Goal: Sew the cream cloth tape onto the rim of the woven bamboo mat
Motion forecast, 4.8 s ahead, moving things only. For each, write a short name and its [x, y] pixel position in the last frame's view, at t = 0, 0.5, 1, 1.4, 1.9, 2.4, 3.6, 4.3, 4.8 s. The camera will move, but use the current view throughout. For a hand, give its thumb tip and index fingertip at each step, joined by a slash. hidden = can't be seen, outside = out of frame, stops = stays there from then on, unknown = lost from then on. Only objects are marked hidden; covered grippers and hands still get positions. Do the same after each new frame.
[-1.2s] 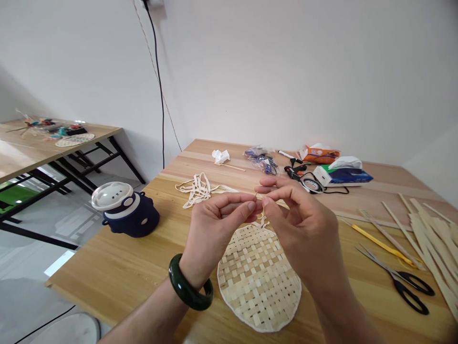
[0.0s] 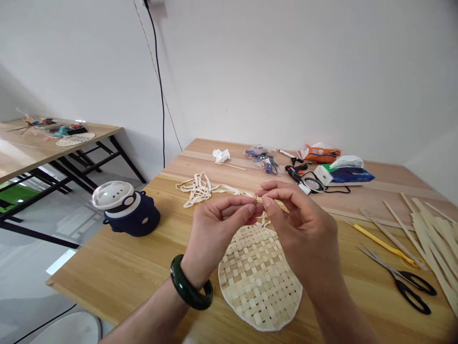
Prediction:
right hand: [266, 200]/[264, 201] [266, 198]/[265, 200] [266, 200]/[265, 203] [265, 200]/[263, 203] [264, 202]/[263, 206] [262, 203]/[261, 207] stops

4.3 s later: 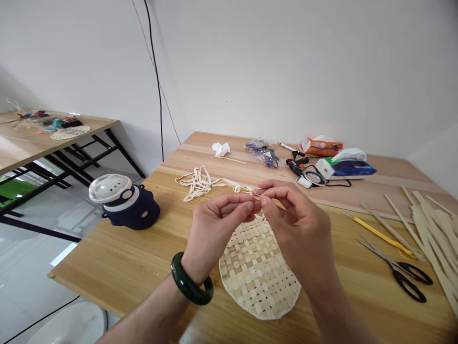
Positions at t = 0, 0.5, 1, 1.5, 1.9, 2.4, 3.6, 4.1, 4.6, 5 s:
left hand: [261, 202]/[258, 200] [260, 202]/[258, 201] [258, 202]/[258, 200] [258, 204]/[258, 201] [260, 205]/[259, 202] [259, 207]/[258, 204] [258, 212]/[255, 208] [253, 213]/[255, 213] [252, 217]/[253, 217] [253, 219]/[255, 219]
right hand: [263, 198]/[261, 202] [262, 198]/[260, 202] [261, 200]/[259, 204] [260, 202]/[258, 207] [261, 202]/[260, 207] [262, 203]/[260, 208] [263, 208]/[263, 212] [256, 213]/[256, 217] [253, 215]/[253, 222] [255, 216]/[255, 222]

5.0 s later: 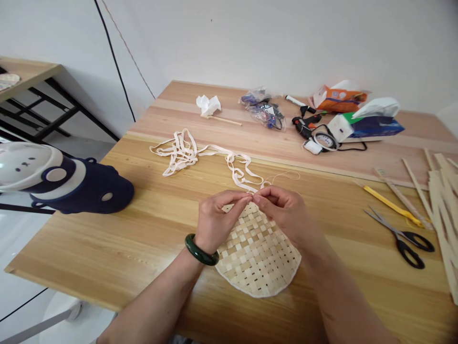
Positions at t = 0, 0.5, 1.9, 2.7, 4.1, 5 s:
small metal sewing needle: hidden hidden [261, 121] [277, 113] [280, 119] [282, 118]
thin beige sewing thread: [282, 177] [282, 176] [297, 121] [295, 112] [291, 115] [292, 115]
left hand: [250, 199]/[253, 199] [247, 201]/[252, 199] [266, 126]/[263, 110] [281, 122]/[282, 118] [285, 124]/[288, 121] [287, 125]/[288, 120]
right hand: [253, 196]/[253, 201] [255, 192]/[250, 193] [301, 106]/[296, 118] [300, 108]/[294, 114] [296, 112]/[296, 116] [295, 114]/[294, 118]

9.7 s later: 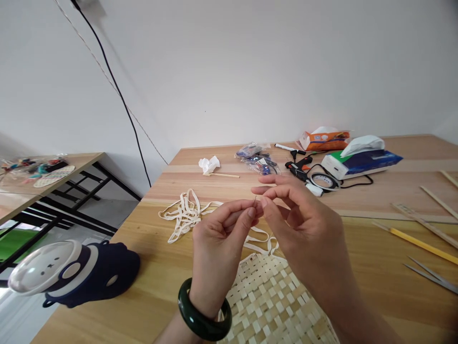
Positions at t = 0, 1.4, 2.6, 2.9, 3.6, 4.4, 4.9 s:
small metal sewing needle: [255, 203] [256, 201] [257, 215] [259, 214] [264, 212] [251, 203] [252, 204]
thin beige sewing thread: [261, 202] [261, 201] [272, 231] [269, 232] [278, 235] [269, 229] [270, 230]
left hand: [261, 208]/[261, 204] [260, 208]/[261, 205] [253, 204]/[257, 195] [258, 211]/[260, 205] [265, 213]/[268, 213] [258, 212]/[259, 209] [258, 212]/[259, 208]
right hand: [263, 200]/[263, 205] [264, 200]/[261, 205] [260, 197]/[259, 207] [253, 203]/[255, 218] [264, 200]/[264, 210] [262, 202]/[259, 208] [263, 203]/[260, 210]

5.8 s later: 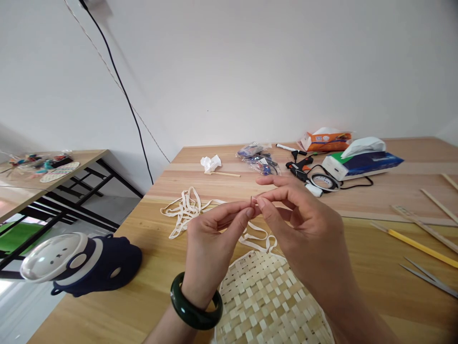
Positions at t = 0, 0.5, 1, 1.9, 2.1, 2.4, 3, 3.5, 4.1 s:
small metal sewing needle: [251, 202] [252, 203] [253, 203] [254, 205] [252, 203] [249, 200] [244, 195] stops
thin beige sewing thread: [268, 226] [269, 227] [269, 228] [269, 230] [269, 230] [279, 227] [266, 229] [267, 231] [274, 228]
left hand: [258, 211]/[259, 205] [257, 211]/[258, 206] [257, 212]/[260, 207] [257, 212]/[262, 210] [258, 212]/[264, 211] [253, 207]/[255, 205] [246, 202]/[247, 199] [244, 202]/[246, 206] [247, 200]/[250, 204]
right hand: [262, 199]/[259, 207] [261, 201]/[258, 208] [262, 201]/[258, 207] [261, 199]/[257, 207] [257, 198]/[256, 208] [262, 191]/[263, 200] [251, 200]/[251, 207] [248, 203]/[247, 207] [257, 195]/[260, 202]

